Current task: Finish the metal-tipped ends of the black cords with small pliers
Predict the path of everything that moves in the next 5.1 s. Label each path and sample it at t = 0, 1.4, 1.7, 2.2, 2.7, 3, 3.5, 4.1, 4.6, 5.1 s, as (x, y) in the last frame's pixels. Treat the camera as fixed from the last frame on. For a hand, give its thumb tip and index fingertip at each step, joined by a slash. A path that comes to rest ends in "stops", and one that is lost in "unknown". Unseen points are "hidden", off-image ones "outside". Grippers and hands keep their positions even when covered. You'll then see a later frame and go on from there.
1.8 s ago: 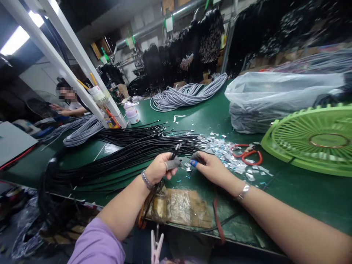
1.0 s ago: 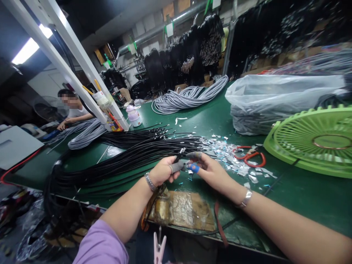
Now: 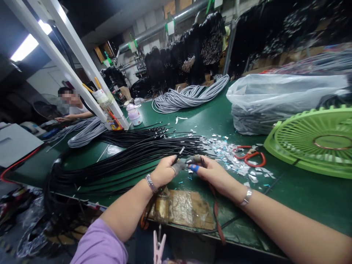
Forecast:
bunch of black metal-tipped cords: (177, 158) (178, 159) (180, 161) (181, 164) (180, 165) (182, 171) (180, 162) (182, 171) (180, 164) (183, 167)
small pliers: (202, 162) (203, 163) (203, 164) (204, 166) (201, 167) (201, 169) (200, 173) (202, 173) (206, 163) (204, 167)
left hand: (191, 164)/(181, 169) (189, 164)/(182, 169) (189, 166)/(181, 171) (196, 174)/(190, 175) (188, 171)/(184, 174) (192, 180)/(186, 182) (190, 170)/(186, 173) (194, 186)/(187, 185) (194, 174)/(189, 175) (196, 180)/(187, 179)
right hand: (186, 165)/(188, 164) (187, 164)/(190, 166) (186, 164)/(189, 167) (191, 172)/(192, 171) (188, 171)/(189, 168) (187, 174)/(195, 179) (190, 174)/(186, 169) (191, 182)/(193, 183) (193, 167)/(191, 161) (190, 171)/(192, 168)

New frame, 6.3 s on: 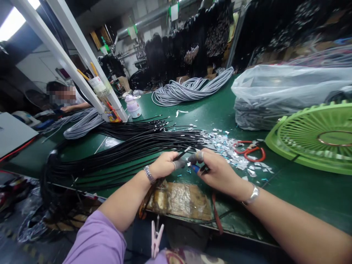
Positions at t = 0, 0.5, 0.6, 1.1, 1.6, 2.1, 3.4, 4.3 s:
small pliers: (204, 169) (209, 158) (206, 157) (203, 158) (204, 158) (205, 158) (201, 160) (205, 168)
left hand: (193, 164)/(185, 166) (189, 158)/(180, 160) (188, 158)/(179, 160) (192, 159)/(183, 164) (188, 155)/(180, 161) (188, 159)/(182, 160) (188, 161)/(183, 164) (185, 165)/(182, 166)
right hand: (199, 165)/(194, 165) (194, 157)/(194, 152) (191, 157)/(193, 153) (187, 159)/(191, 154) (190, 157)/(192, 152) (188, 157)/(188, 152) (188, 162)/(188, 145) (197, 164)/(186, 158)

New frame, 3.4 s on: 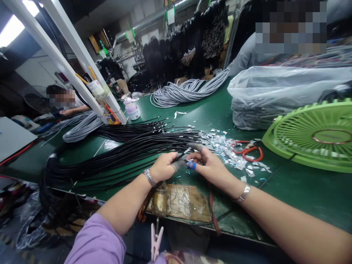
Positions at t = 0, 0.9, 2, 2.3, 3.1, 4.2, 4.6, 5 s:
bunch of black metal-tipped cords: (178, 158) (176, 157) (149, 155) (74, 231) outside (137, 263) outside outside
small pliers: (200, 161) (203, 168) (200, 170) (200, 174) (170, 249) (166, 257) outside (175, 255)
left hand: (186, 162)/(181, 166) (184, 166)/(181, 167) (163, 169)/(161, 165) (99, 242)/(102, 221) outside outside outside outside
right hand: (187, 163)/(186, 146) (196, 165)/(184, 159) (191, 182)/(188, 178) (189, 188)/(188, 184) (160, 249)/(165, 259) (155, 232)/(157, 242) outside (156, 259)/outside

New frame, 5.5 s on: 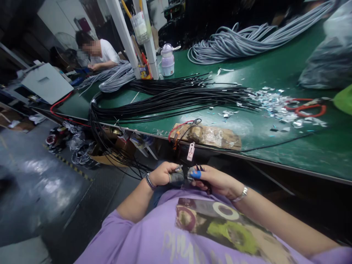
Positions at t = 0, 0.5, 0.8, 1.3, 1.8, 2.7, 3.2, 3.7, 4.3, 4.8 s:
bunch of black metal-tipped cords: (177, 170) (169, 162) (171, 153) (176, 153) (178, 154) (178, 170) (169, 160) (181, 108) (204, 97) (203, 100)
small pliers: (200, 173) (202, 164) (203, 153) (197, 158) (197, 160) (199, 173) (206, 168) (218, 131) (228, 98) (224, 98)
left hand: (188, 182)/(182, 181) (181, 172)/(177, 171) (181, 160)/(178, 160) (185, 160)/(182, 161) (188, 162)/(183, 163) (187, 176)/(180, 176) (179, 166)/(177, 170) (195, 108)/(190, 111) (212, 99)/(209, 101) (209, 101)/(206, 103)
right hand: (189, 174)/(194, 180) (192, 155)/(194, 164) (192, 147)/(194, 158) (192, 143)/(189, 155) (193, 142)/(188, 155) (185, 175)/(186, 173) (190, 175)/(189, 178) (220, 113)/(205, 116) (224, 99)/(211, 102) (220, 99)/(211, 107)

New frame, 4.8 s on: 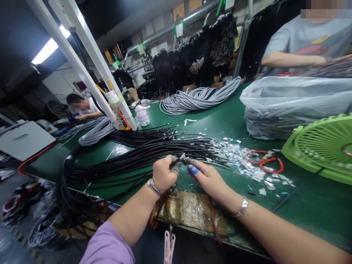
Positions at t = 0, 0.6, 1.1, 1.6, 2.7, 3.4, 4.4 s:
small pliers: (192, 163) (192, 163) (191, 163) (190, 165) (202, 165) (199, 173) (201, 171)
left hand: (180, 163)/(179, 165) (180, 164)/(179, 164) (187, 163)/(178, 167) (183, 163)/(178, 167) (188, 170)/(184, 171) (189, 175)/(189, 176) (189, 175)/(185, 175)
right hand: (188, 166)/(183, 171) (187, 166)/(186, 174) (189, 167)/(179, 166) (190, 169)/(180, 169) (192, 164)/(188, 164) (188, 161)/(184, 166) (187, 170)/(183, 162)

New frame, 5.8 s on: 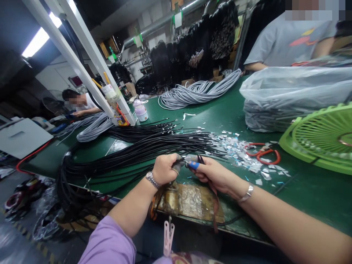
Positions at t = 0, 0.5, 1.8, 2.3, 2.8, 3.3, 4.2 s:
small pliers: (201, 162) (208, 156) (202, 162) (200, 163) (202, 161) (203, 162) (198, 160)
left hand: (182, 164)/(182, 166) (192, 168)/(183, 170) (191, 162)/(181, 165) (191, 163)/(182, 164) (190, 166)/(184, 168) (189, 167)/(183, 168) (186, 166)/(184, 168)
right hand: (185, 164)/(191, 167) (201, 156)/(196, 154) (191, 162)/(188, 163) (188, 162)/(186, 163) (188, 165)/(188, 166) (189, 167)/(187, 167) (185, 160)/(189, 164)

